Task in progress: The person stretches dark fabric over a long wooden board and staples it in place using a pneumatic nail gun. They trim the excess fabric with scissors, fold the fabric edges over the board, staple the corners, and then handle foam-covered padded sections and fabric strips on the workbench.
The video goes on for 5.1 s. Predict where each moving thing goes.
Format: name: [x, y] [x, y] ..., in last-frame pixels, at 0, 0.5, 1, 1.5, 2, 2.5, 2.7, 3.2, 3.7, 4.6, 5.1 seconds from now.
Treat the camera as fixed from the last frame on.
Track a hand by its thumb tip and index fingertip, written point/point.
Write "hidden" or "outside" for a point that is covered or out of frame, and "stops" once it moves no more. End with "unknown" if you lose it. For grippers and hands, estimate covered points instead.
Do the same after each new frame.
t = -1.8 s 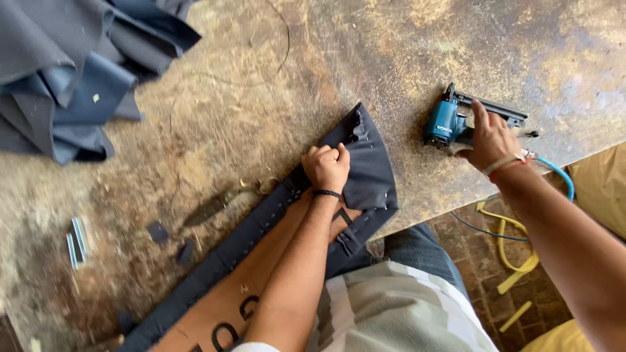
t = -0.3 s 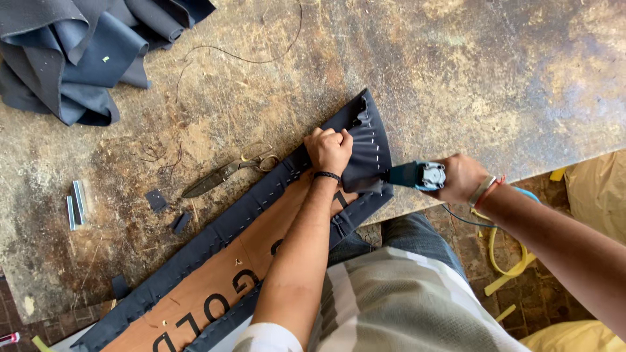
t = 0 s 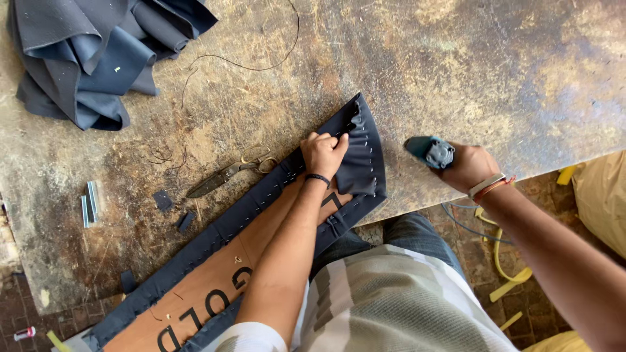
long board upholstered in dark fabric: [240, 254] [251, 250] [248, 255] [220, 237] [225, 234] [213, 238] [217, 237] [239, 250] stops
blue pneumatic staple gun: [435, 154] [453, 130] [458, 132] stops
large metal scissors: [231, 173] [231, 173] [231, 173] [231, 173] [219, 175] [310, 127] [380, 161] [384, 270] [356, 246] [381, 257] [386, 253]
dark fabric offcut: hidden hidden hidden hidden hidden hidden hidden [341, 164] [341, 170] [346, 203] [352, 223]
left hand: [346, 133]/[333, 151] [335, 183]/[321, 170] [318, 233]/[310, 200] [307, 228]/[305, 198] [316, 228]/[319, 207] [323, 238]/[315, 210] [316, 234]/[314, 217] [349, 189]/[339, 191] [350, 193]/[343, 194] [343, 239]/[322, 235] [344, 261]/[333, 257]
right hand: [432, 169]/[446, 156] [422, 146]/[423, 128] [357, 171]/[334, 141] [356, 169]/[341, 145] [278, 153]/[259, 146] [349, 139]/[363, 130] [389, 182]/[397, 193] [393, 289]/[385, 300] [359, 255]/[336, 261] [384, 262]/[366, 277] [383, 258]/[371, 271]

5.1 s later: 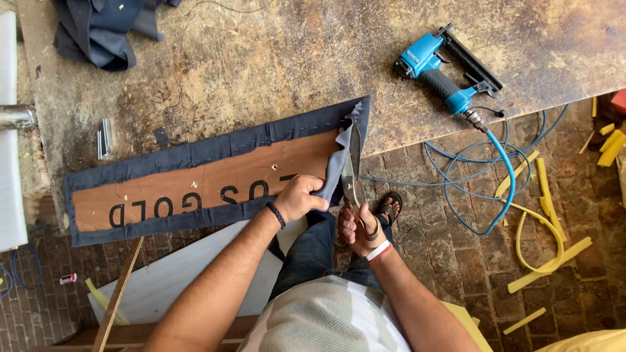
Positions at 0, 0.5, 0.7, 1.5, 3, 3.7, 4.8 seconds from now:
long board upholstered in dark fabric: [220, 178] [220, 178] [220, 178] [220, 178] [220, 178] [220, 178] [228, 115]
large metal scissors: [351, 181] [364, 190] [360, 178] [361, 147] [366, 145] [368, 126] [337, 43]
dark fabric offcut: [335, 168] [329, 154] [337, 164] [328, 183] [272, 166] [216, 98] [204, 58]
left hand: [324, 206]/[313, 202] [315, 178]/[317, 175] [326, 177]/[325, 176] [304, 196]/[305, 194] [244, 161]/[242, 152] [192, 104]/[192, 95] [241, 101]/[218, 87]
right hand: [365, 207]/[354, 222] [381, 215]/[370, 233] [380, 199]/[363, 217] [379, 175]/[357, 189] [374, 164]/[372, 184] [379, 158]/[390, 173] [344, 98]/[350, 109]

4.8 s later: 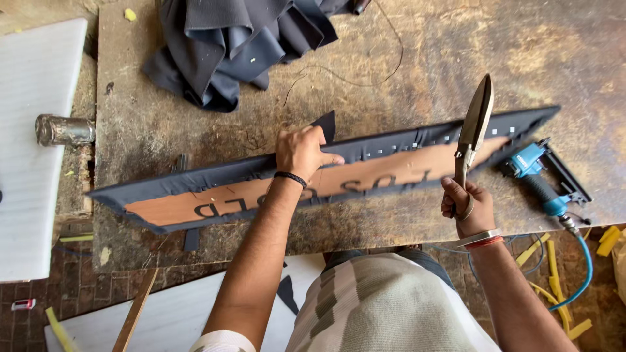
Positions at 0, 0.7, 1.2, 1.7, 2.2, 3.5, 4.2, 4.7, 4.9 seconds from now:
long board upholstered in dark fabric: [328, 176] [338, 184] [337, 185] [335, 186] [340, 183] [339, 184] [341, 190] [345, 211] [334, 252]
large metal scissors: [469, 142] [504, 118] [520, 72] [528, 77] [528, 77] [528, 77] [528, 77] [528, 77] hidden
left hand: [341, 164]/[319, 147] [363, 216]/[362, 179] [339, 215]/[341, 179] [349, 225]/[336, 190] [345, 207]/[314, 185] [349, 232]/[312, 194] [314, 190]/[284, 178] [314, 234]/[299, 254] [312, 300]/[317, 324]
right hand: [446, 182]/[448, 192] [489, 148]/[487, 158] [491, 113]/[499, 104] [414, 171]/[399, 149] [390, 170]/[399, 143] [401, 164]/[410, 128] [388, 202]/[396, 185] [391, 191]/[390, 193] [366, 216]/[362, 216]

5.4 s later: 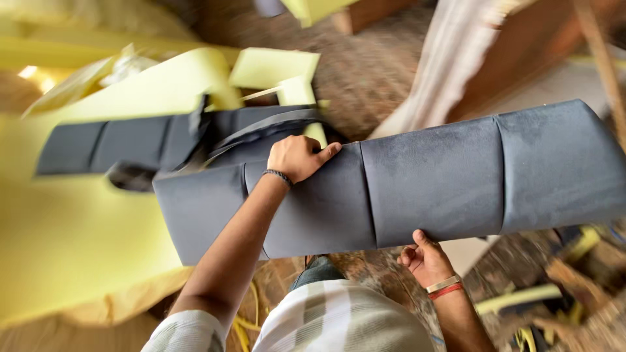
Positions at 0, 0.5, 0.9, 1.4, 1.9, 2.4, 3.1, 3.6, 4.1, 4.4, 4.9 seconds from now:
long board upholstered in dark fabric: [386, 186] [199, 159] [153, 136] [147, 139] stops
long grey fabric strip: [220, 142] [220, 142] [220, 142] [259, 155] [316, 191] [346, 193] [307, 167] [182, 136] [176, 188] [184, 185] [179, 204]
left hand: [338, 146]/[317, 157] [163, 124]/[150, 145] [206, 156]/[200, 136] [208, 169]/[210, 139] [241, 176]/[240, 157] [232, 178]/[235, 175] [240, 113]/[244, 104] [51, 174]/[49, 165] [249, 167]/[242, 145] [271, 160]/[264, 145] [247, 169]/[252, 170]
right hand: [419, 231]/[414, 238] [256, 184]/[255, 199] [222, 195]/[227, 196] [253, 161]/[258, 170] [462, 194]/[449, 205] [505, 206]/[490, 219] [412, 170]/[417, 155] [308, 99]/[310, 97] [288, 157]/[287, 146] [292, 159]/[289, 151] [304, 139]/[306, 122]

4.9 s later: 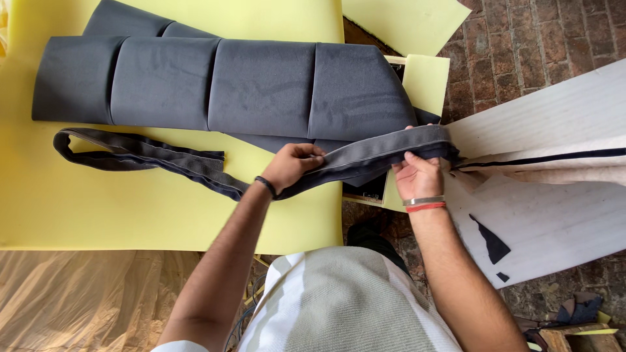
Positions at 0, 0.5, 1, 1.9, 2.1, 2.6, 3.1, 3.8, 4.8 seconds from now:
long grey fabric strip: [240, 189] [259, 177] [231, 181] [236, 183] [237, 184] [237, 186] [236, 187] [231, 184] [229, 186]
left hand: [322, 158]/[327, 160] [273, 154]/[277, 158] [283, 180]/[277, 174] [345, 163]/[342, 152] [343, 167]/[343, 148] [340, 178]/[345, 163] [335, 182]/[329, 180] [320, 176]/[327, 164] [326, 192]/[329, 169]
right hand: [409, 155]/[421, 134] [405, 131]/[409, 132] [372, 155]/[369, 132] [370, 163]/[377, 160] [368, 168]/[374, 147] [367, 186]/[368, 169] [354, 180]/[353, 174] [344, 164]/[355, 140] [339, 192]/[342, 181]

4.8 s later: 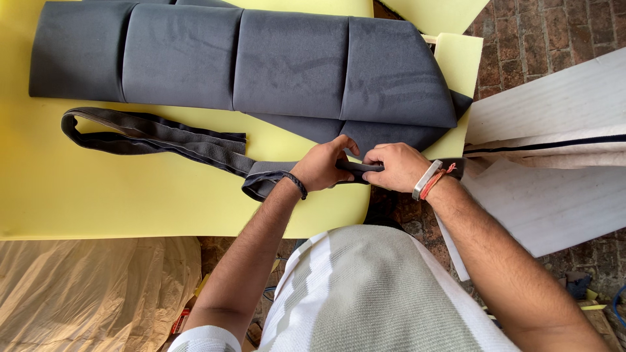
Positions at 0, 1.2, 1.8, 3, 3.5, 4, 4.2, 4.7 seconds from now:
left hand: [352, 177]/[354, 153] [342, 165]/[345, 153] [320, 152]/[321, 141] [306, 155]/[306, 145] [398, 160]/[391, 143] [382, 149]/[385, 154] [380, 145]/[381, 150] [390, 159]/[384, 137]
right hand: [365, 177]/[367, 166] [388, 167]/[389, 160] [419, 157]/[421, 149] [449, 125]/[447, 116] [415, 132]/[429, 110] [409, 145]/[427, 118] [408, 142]/[425, 118] [403, 149]/[402, 137]

